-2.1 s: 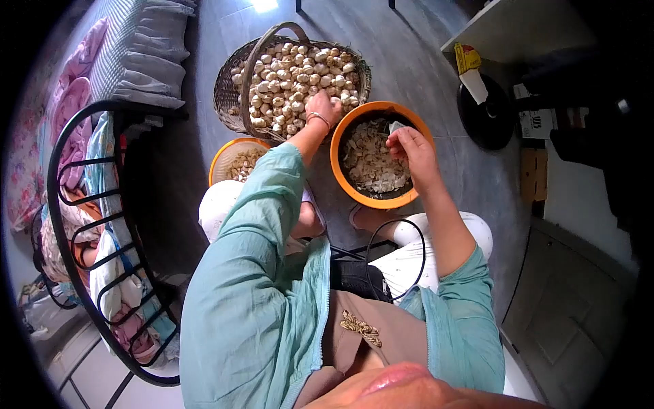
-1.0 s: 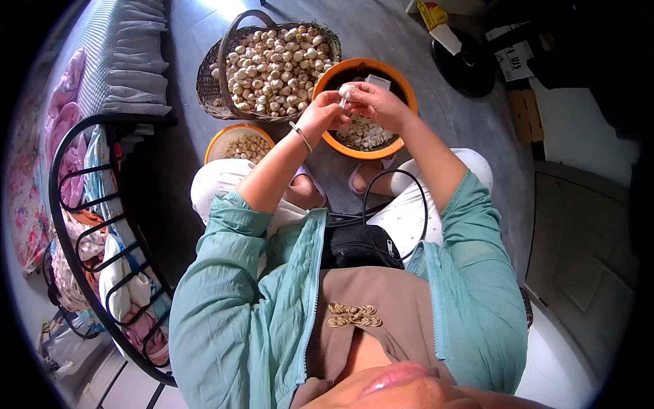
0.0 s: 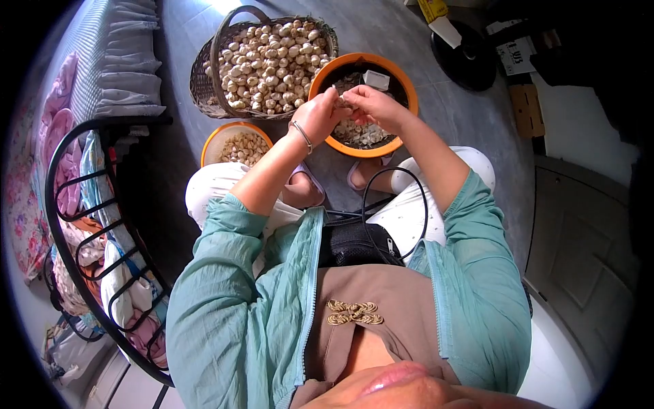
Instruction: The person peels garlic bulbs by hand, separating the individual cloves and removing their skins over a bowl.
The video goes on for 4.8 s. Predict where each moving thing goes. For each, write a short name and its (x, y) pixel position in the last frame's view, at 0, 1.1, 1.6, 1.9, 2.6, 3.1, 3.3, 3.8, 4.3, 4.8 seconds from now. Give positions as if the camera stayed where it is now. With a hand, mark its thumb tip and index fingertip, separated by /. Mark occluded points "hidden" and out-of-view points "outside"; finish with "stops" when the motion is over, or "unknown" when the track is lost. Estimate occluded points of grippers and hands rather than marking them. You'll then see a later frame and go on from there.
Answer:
left hand: (347, 107)/(335, 100) (344, 101)/(332, 101) (337, 109)/(327, 108) (337, 105)/(327, 106) (340, 87)/(334, 91) (329, 85)/(334, 93) (326, 86)/(335, 94) (337, 94)/(342, 103) (338, 89)/(342, 102) (329, 85)/(331, 99)
right hand: (347, 87)/(346, 96) (350, 107)/(340, 85) (346, 111)/(340, 93) (344, 110)/(339, 93) (344, 98)/(339, 84) (339, 101)/(337, 91) (339, 103)/(337, 90) (341, 102)/(336, 81) (337, 107)/(333, 87) (337, 109)/(331, 92)

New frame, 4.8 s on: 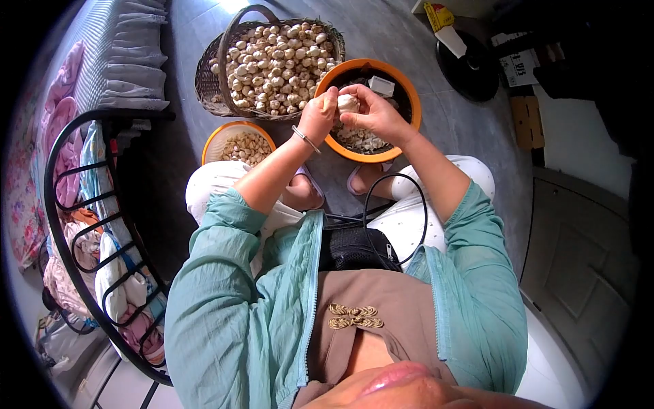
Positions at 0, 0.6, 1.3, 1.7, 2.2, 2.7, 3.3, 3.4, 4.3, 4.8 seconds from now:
garlic bulb: (347, 103) (364, 102) (350, 118) (351, 104) (350, 108) (346, 98) (346, 109) (343, 105) (349, 106) (346, 100)
left hand: (337, 89)/(338, 103) (353, 98)/(349, 104) (346, 98)/(348, 106) (334, 91)/(335, 97) (347, 90)/(349, 107) (334, 84)/(343, 98) (344, 92)/(342, 98) (333, 88)/(337, 97) (347, 92)/(348, 101) (333, 87)/(345, 95)
right hand: (344, 113)/(339, 96) (368, 81)/(349, 87) (347, 107)/(332, 100) (353, 93)/(341, 95) (353, 92)/(341, 92) (355, 88)/(341, 88) (350, 96)/(339, 93) (351, 98)/(338, 94) (349, 95)/(343, 98) (352, 94)/(342, 85)

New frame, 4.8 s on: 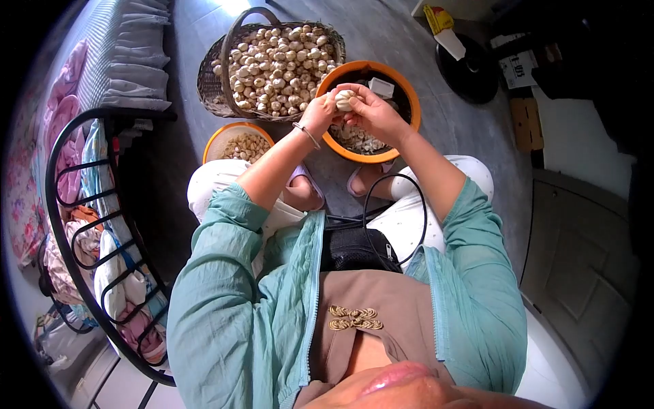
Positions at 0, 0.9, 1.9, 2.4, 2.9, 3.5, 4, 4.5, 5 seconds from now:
garlic bulb: (345, 100) (372, 103) (342, 146) (341, 131) (338, 134) (342, 137) (337, 134) stops
large orange bowl of garlic skins: (368, 111) (359, 125) (335, 144) stops
left hand: (332, 88)/(344, 96) (312, 126)/(301, 117) (332, 133)/(338, 142) (326, 118)/(323, 127) (339, 126)/(327, 126) (337, 119)/(341, 132) (329, 122)/(333, 132) (342, 127)/(344, 132) (333, 123)/(333, 131)
right hand: (351, 94)/(341, 85) (370, 97)/(370, 87) (340, 159)/(334, 142) (340, 139)/(337, 120) (338, 143)/(335, 124) (344, 125)/(342, 124) (344, 132)/(333, 128) (346, 123)/(338, 127) (347, 123)/(335, 124)

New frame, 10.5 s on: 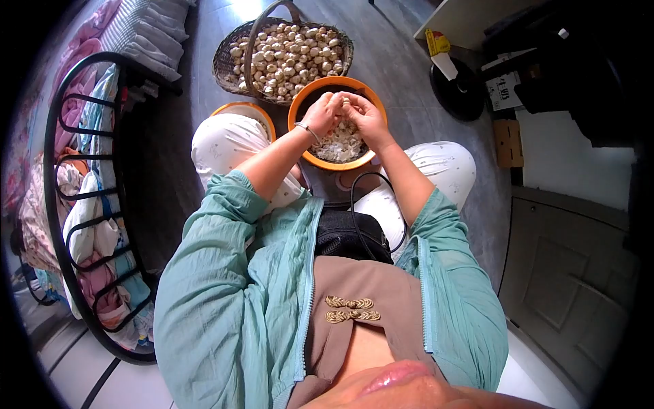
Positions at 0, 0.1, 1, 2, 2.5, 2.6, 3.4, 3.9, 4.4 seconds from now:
garlic bulb: (343, 103) (342, 103) (342, 107) (341, 108) (342, 109) (341, 109) (349, 105) (348, 104) (360, 99)
right hand: (345, 102)/(341, 92) (352, 96)/(344, 90) (349, 97)/(340, 96) (345, 102)/(342, 97) (347, 103)/(342, 101) (347, 104)/(342, 102) (357, 95)/(346, 99) (358, 92)/(344, 95) (370, 90)/(355, 89)

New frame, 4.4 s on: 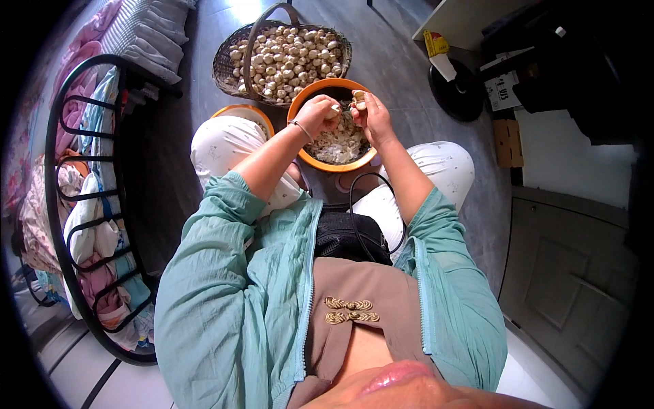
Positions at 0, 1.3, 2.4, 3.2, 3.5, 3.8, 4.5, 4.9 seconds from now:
garlic bulb: (359, 100) (342, 106) stops
right hand: (368, 91)/(353, 91) (343, 101)/(338, 98) (339, 104)/(336, 98) (352, 96)/(341, 93) (345, 101)/(340, 97) (343, 102)/(339, 96) (341, 104)/(337, 100) (348, 96)/(343, 93)

